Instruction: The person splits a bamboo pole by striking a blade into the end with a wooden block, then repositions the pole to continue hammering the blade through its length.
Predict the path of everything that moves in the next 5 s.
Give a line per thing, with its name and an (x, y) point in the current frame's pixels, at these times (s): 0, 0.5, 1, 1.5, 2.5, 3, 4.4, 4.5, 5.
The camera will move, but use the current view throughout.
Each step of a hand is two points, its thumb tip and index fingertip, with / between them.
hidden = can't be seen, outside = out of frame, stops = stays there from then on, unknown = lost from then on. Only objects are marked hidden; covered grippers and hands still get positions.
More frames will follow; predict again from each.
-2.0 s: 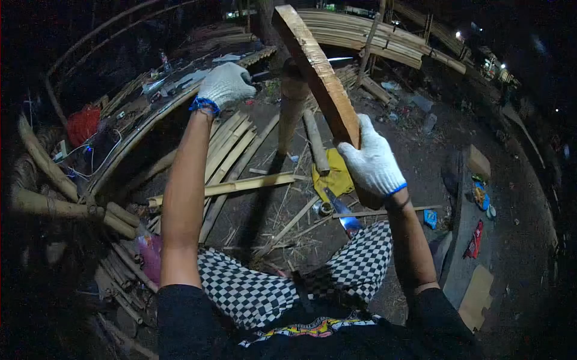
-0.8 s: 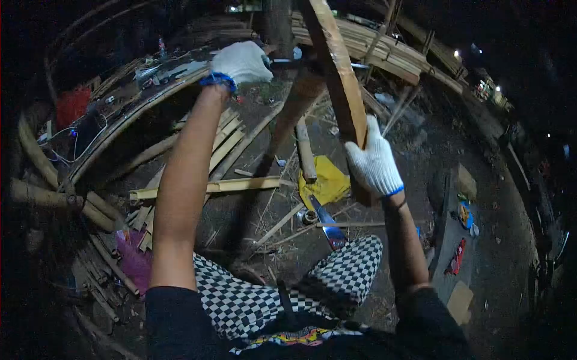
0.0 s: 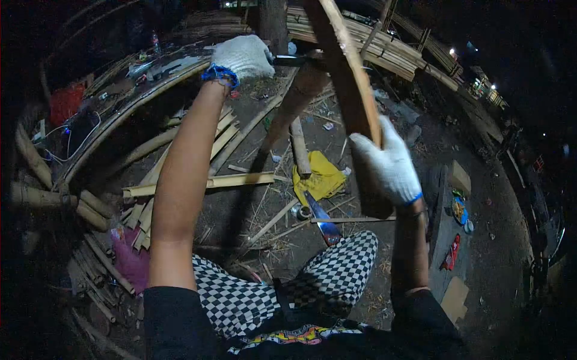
thick bamboo pole: (296, 101) (298, 104) (299, 103) (302, 102) (298, 99) (277, 95) (276, 88) (274, 84) (290, 123)
machete with dark handle: (298, 58) (298, 59) (313, 62) (315, 65) (298, 54) (262, 53) (248, 37) (246, 37) (307, 34)
long wooden block: (353, 94) (350, 91) (442, 104) (450, 112) (356, 100) (360, 85) (320, 72) (328, 74) (306, 62)
left hand: (268, 69)/(259, 58) (270, 70)/(266, 59) (273, 74)/(267, 62) (273, 75)/(266, 62) (264, 65)/(251, 55) (227, 68)/(211, 63) (224, 50)/(208, 48) (225, 51)/(208, 49) (252, 40)/(244, 31)
right hand: (358, 142)/(367, 121) (354, 129)/(362, 112) (430, 113)/(432, 81) (443, 113)/(461, 93) (355, 140)/(365, 124) (353, 122)/(367, 103) (329, 113)/(335, 102) (337, 116)/(340, 103) (311, 107)/(326, 93)

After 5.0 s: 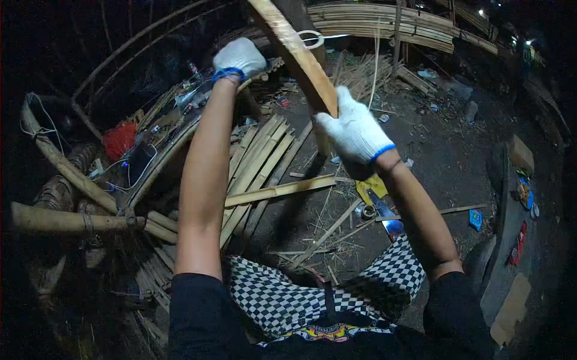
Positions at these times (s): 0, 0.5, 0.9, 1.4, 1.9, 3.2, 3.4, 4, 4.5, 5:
thick bamboo pole: (319, 130) (316, 92) (322, 106) (325, 103) (315, 110) (269, 190) (263, 185) (280, 187) (292, 200) (296, 200)
machete with dark handle: (308, 40) (293, 42) (297, 45) (329, 36) (287, 42) (229, 242) (225, 233) (235, 187) (246, 222) (243, 225)
long wooden block: (307, 72) (396, 41) (334, 56) (321, 48) (311, 45) (332, 220) (332, 216) (321, 173) (322, 206) (315, 197)
left hand: (259, 63)/(250, 56) (260, 68)/(253, 64) (272, 61)/(268, 51) (287, 60)/(273, 54) (271, 63)/(259, 62) (241, 244)/(247, 251) (234, 231)/(240, 238) (260, 237)/(266, 242) (266, 258)/(259, 255) (271, 250)/(260, 251)
right hand: (322, 115)/(337, 96) (364, 35)/outside (337, 81)/(348, 72) (336, 97)/(352, 80) (300, 66)/(314, 42) (334, 209)/(325, 214) (331, 206)/(324, 211) (318, 189)/(316, 192) (318, 194)/(312, 199) (315, 186)/(306, 188)

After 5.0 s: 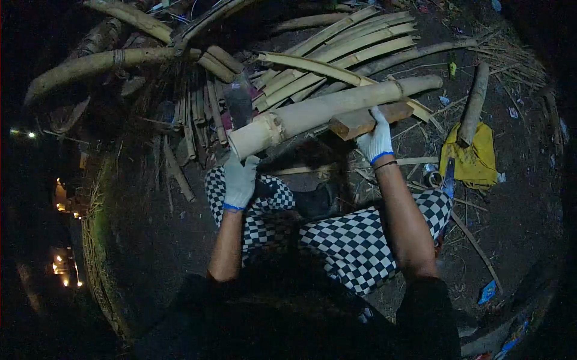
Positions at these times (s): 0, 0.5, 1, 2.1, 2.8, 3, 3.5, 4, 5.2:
thick bamboo pole: (329, 108) (328, 109) (334, 102) (342, 109) (354, 112) (353, 114) (354, 116) (365, 104) outside
machete with dark handle: (241, 108) (253, 108) (304, 104) (276, 134) (276, 154) (285, 165) (294, 180) (286, 141) hidden
long wooden block: (368, 120) (373, 120) (390, 122) (375, 128) (378, 129) (378, 130) (379, 131) (380, 133) (395, 112)
left hand: (255, 152)/(250, 146) (265, 151)/(251, 134) (306, 153)/(270, 109) (274, 167)/(260, 131) (269, 168)/(262, 132) (278, 175)/(264, 131) (277, 180)/(272, 132) (280, 149)/(264, 120) unknown
right hand: (374, 106)/(365, 102) (383, 106)/(371, 102) (406, 105)/(393, 100) (393, 108)/(373, 103) (389, 110)/(373, 105) (390, 111)/(373, 107) (393, 112)/(375, 107) (387, 111)/(376, 110) (383, 115)/(383, 120)

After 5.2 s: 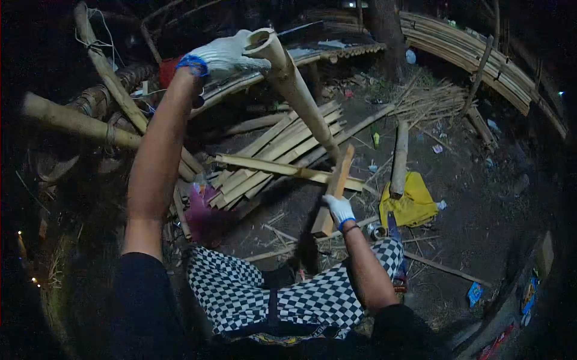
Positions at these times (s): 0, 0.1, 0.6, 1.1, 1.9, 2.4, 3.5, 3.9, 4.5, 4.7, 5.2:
thick bamboo pole: (300, 97) (296, 92) (302, 85) (323, 65) (298, 66) (297, 69) (294, 88) (289, 77) (290, 78) stops
machete with dark handle: (288, 31) (284, 24) (309, 30) (301, 1) (277, 3) (271, 8) (266, 38) (255, 19) (256, 22) (259, 20) (263, 24)
long wooden block: (334, 191) (342, 183) (364, 190) (370, 193) outside outside (274, 24) outside (381, 9) (385, 27) (382, 12)
left hand: (265, 63)/(254, 37) (266, 55)/(257, 30) (253, 33)/(253, 14) (287, 17)/(269, 20) (269, 22)/(254, 23) (260, 32)/(250, 33) (243, 42)/(237, 39) (243, 43)/(231, 47) (238, 46)/(228, 48) (240, 46)/(231, 46) (241, 45)/(234, 41)
right hand: (325, 195)/(326, 199) (330, 193)/(333, 192) (349, 207)/(355, 202) (355, 213)/(361, 208) unknown

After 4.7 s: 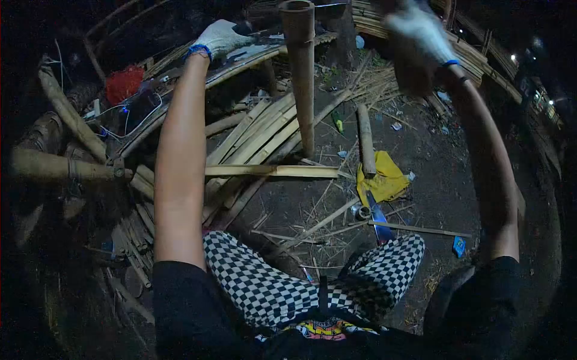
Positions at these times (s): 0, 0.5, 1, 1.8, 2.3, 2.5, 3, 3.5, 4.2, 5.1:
thick bamboo pole: (303, 79) (308, 79) (309, 83) (312, 85) (315, 82) (321, 84) (320, 86) (316, 87) (310, 82) (307, 79)
machete with dark handle: (274, 17) (280, 22) (284, 27) (286, 27) (289, 24) (297, 27) (296, 29) (289, 29) (276, 27) (270, 23)
long wooden block: (410, 49) (438, 56) (486, 74) hidden hidden hidden (525, 127) (447, 132) (477, 108) (406, 68)
left hand: (253, 42)/(236, 41) (257, 40)/(242, 35) (260, 42)/(243, 37) (262, 42)/(243, 38) (264, 38)/(248, 32) (281, 40)/(261, 32) (275, 38)/(256, 31) (265, 35)/(246, 30) (251, 38)/(239, 32) (247, 33)/(236, 28)
right hand: (384, 31)/(383, 0) outside (461, 25)/outside (476, 54)/(491, 26) unknown

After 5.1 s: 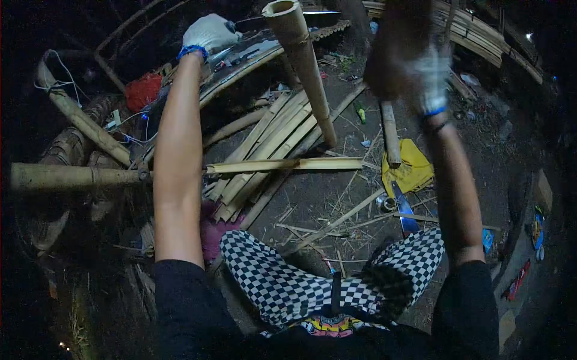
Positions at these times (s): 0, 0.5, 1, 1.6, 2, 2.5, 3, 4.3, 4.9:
thick bamboo pole: (307, 72) (327, 63) (327, 69) (327, 73) (332, 67) (341, 66) (336, 65) (321, 65) (321, 64)
machete with dark handle: (260, 22) (299, 1) outside (299, 6) (314, 1) (335, 4) (323, 6) (303, 7) (300, 9)
long wooden block: (397, 45) (407, 16) (358, 15) (352, 20) outside (400, 2) (407, 19) outside (453, 11)
left hand: (238, 36)/(228, 33) (283, 12)/outside (283, 17)/(264, 12) (290, 19)/(273, 13) (300, 15)/(277, 10) (324, 20)/outside (309, 21)/(292, 1) (292, 26)/(270, 15) (288, 28)/(271, 20)

